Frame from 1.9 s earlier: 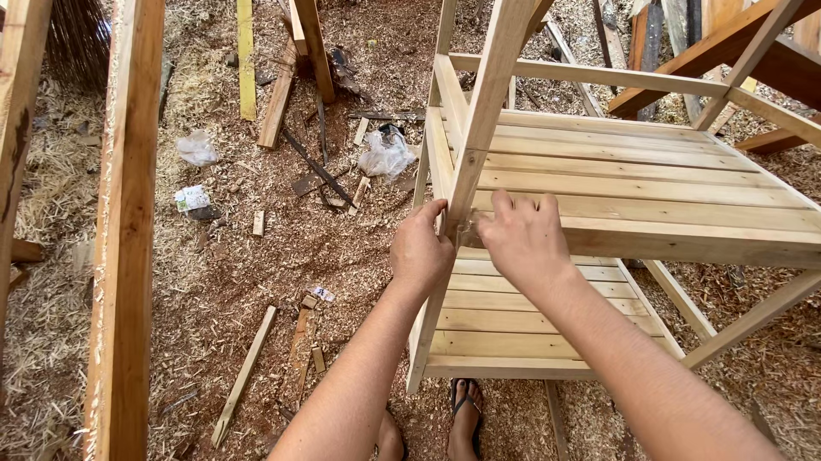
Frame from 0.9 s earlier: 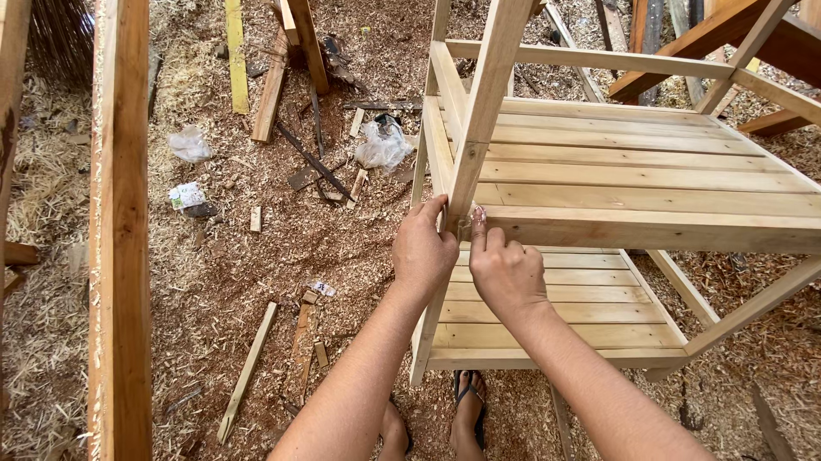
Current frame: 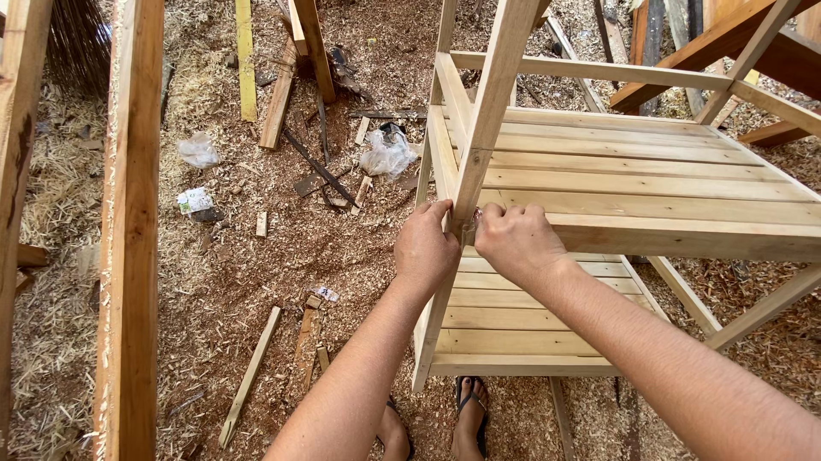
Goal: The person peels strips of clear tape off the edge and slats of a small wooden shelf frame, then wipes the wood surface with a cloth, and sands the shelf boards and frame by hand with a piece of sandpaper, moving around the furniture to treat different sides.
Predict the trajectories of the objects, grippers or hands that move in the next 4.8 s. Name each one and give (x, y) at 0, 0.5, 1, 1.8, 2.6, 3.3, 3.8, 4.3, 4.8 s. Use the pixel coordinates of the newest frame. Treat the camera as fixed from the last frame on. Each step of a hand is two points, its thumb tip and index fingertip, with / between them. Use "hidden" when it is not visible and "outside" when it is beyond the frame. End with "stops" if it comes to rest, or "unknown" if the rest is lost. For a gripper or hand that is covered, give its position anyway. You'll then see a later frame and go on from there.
right hand: (502, 227)/(506, 229) (493, 243)/(483, 212) (491, 259)/(484, 226) (479, 274)/(485, 219) (472, 293)/(476, 252) (480, 286)/(475, 260) (482, 281)/(477, 249) (499, 280)/(483, 254) (513, 285)/(507, 245)

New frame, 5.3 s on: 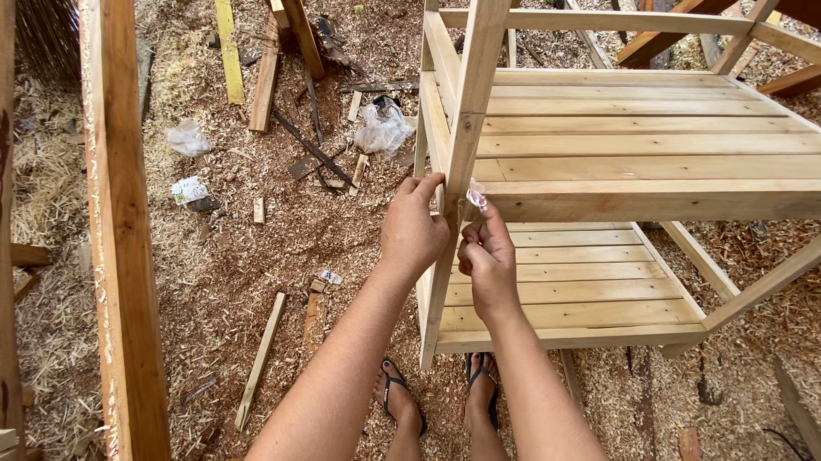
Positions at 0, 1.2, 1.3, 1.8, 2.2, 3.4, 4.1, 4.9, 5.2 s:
right hand: (468, 249)/(471, 198) (492, 243)/(471, 201) (492, 242)/(472, 201) (491, 245)/(481, 201) (475, 235)/(476, 198) (481, 249)/(481, 206) (484, 249)/(470, 202) (495, 234)/(485, 199) (489, 228)/(481, 187)

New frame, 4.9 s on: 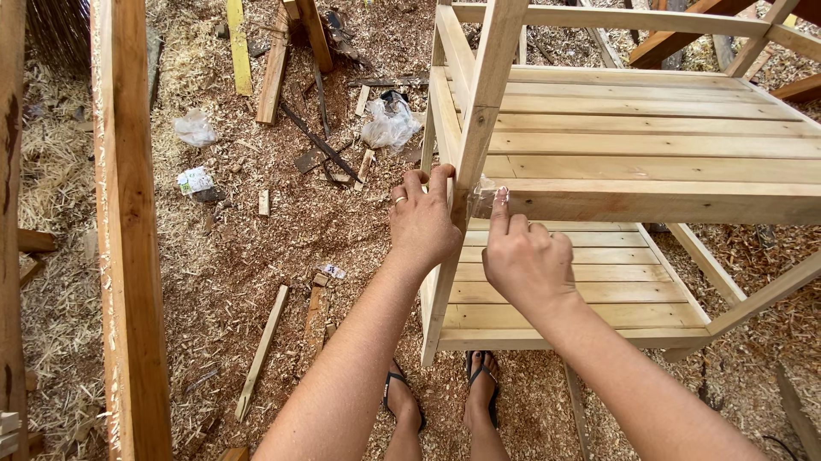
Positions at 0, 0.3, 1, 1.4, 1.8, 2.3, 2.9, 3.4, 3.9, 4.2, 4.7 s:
left hand: (453, 216)/(448, 169) (449, 220)/(446, 169) (452, 225)/(450, 170) (448, 227)/(449, 171) (447, 226)/(448, 171) (446, 229)/(449, 172) (458, 231)/(452, 172) (460, 222)/(452, 171) (460, 221)/(451, 171) (460, 222)/(451, 171) (468, 251)/(475, 175)
right hand: (510, 229)/(502, 192) (504, 222)/(497, 180) (494, 239)/(482, 191) (496, 254)/(480, 204) (502, 249)/(487, 196) (500, 272)/(479, 218) (494, 260)/(470, 222) (517, 238)/(475, 209) (522, 232)/(479, 194) (517, 259)/(475, 227) (573, 275)/(604, 213)

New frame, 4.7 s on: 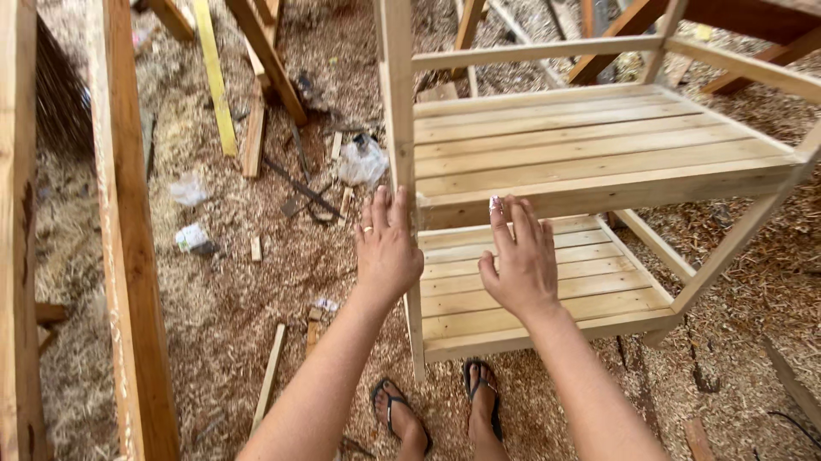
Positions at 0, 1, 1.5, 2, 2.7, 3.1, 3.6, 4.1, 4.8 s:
left hand: (404, 244)/(397, 183) outside outside outside outside outside outside outside outside
right hand: (488, 251)/(497, 198) outside outside outside outside outside outside outside outside

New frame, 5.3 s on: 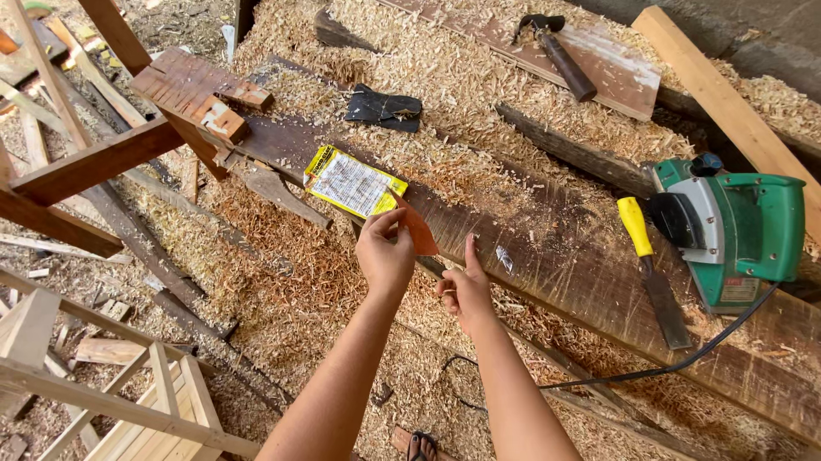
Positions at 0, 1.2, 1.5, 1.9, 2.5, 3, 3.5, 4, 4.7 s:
orange sandpaper piece with white backing: (417, 228) (96, 333) outside outside outside outside outside outside outside
left hand: (403, 224)/(405, 211) outside outside outside outside outside outside outside outside
right hand: (448, 274)/(471, 236) (45, 331)/(52, 318) outside outside outside outside outside outside outside

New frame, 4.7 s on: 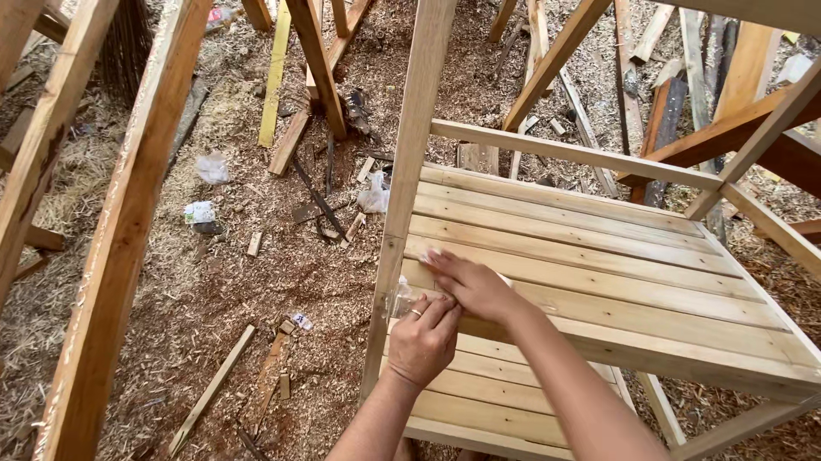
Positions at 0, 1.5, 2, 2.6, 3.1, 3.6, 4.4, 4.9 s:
orange sandpaper piece with white backing: (477, 278) (537, 295) (554, 301) (582, 303) (590, 306) (569, 299) (783, 336) (763, 324)
left hand: (453, 315)/(458, 305) (472, 315)/(476, 312) (525, 273)/(523, 243) (531, 273)/(519, 241) (527, 274)/(517, 246) (525, 277)/(514, 251) (524, 282)/(515, 263) (648, 311)/(633, 288)
right hand: (440, 281)/(426, 259) (502, 301)/(491, 283) (521, 310)/(506, 294) (544, 310)/(528, 294) (560, 320)/(542, 300) (543, 310)/(524, 284) (745, 332)/(724, 305) (731, 323)/(722, 307)

